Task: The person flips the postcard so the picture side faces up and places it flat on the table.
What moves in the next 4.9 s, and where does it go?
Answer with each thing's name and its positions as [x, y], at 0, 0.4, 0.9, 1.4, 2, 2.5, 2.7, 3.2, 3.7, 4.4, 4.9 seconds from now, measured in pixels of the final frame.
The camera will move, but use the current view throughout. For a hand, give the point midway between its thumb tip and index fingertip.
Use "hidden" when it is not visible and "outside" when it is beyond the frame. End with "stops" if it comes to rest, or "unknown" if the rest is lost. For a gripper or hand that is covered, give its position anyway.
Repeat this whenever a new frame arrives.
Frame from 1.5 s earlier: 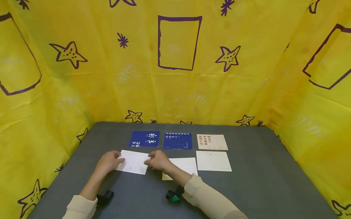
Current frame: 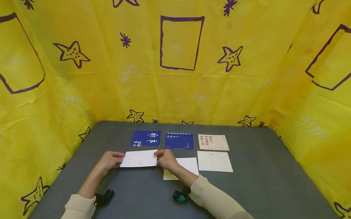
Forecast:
pink postcard with red and grey text: [139, 159] [139, 159] [139, 154] [139, 153] [139, 151] [139, 151] [140, 151] [139, 154] [140, 158] [140, 159] [139, 161]
left hand: [121, 160] [120, 159] [119, 156] [119, 155] [120, 152] [120, 150] [119, 151] [120, 153] [121, 158] [121, 159] [120, 161]
right hand: [153, 162] [153, 161] [152, 157] [153, 155] [154, 154] [154, 154] [154, 153] [153, 154] [155, 157] [155, 159] [154, 161]

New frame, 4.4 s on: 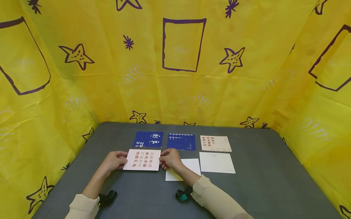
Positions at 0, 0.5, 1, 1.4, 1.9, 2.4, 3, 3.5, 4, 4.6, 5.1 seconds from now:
left hand: [124, 160] [123, 161] [125, 157] [137, 155] [150, 160] [160, 164] [165, 167] [166, 167] [165, 168] [164, 166] [162, 167]
right hand: [157, 160] [156, 162] [160, 160] [171, 158] [184, 156] [194, 161] [195, 163] [195, 165] [195, 166] stops

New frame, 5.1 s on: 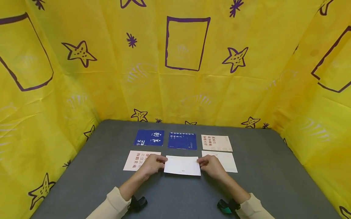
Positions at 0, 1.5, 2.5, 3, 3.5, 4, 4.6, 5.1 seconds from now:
white postcard with green text: [182, 165] [183, 160] [183, 158] [183, 156] [183, 156] [182, 157] stops
left hand: [163, 165] [163, 162] [163, 159] [163, 157] [164, 156] [164, 155] [164, 155] [163, 158]
right hand: [198, 167] [199, 161] [199, 159] [199, 158] [199, 157] [198, 158] stops

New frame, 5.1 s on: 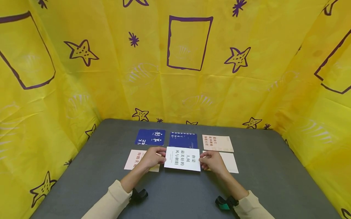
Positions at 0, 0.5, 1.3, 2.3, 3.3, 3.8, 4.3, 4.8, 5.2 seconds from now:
left hand: [164, 157] [164, 159] [166, 150] [202, 157] [207, 159] [208, 160] [205, 160] stops
right hand: [198, 160] [198, 162] [207, 159] [233, 158] [233, 159] [235, 163] [236, 162] stops

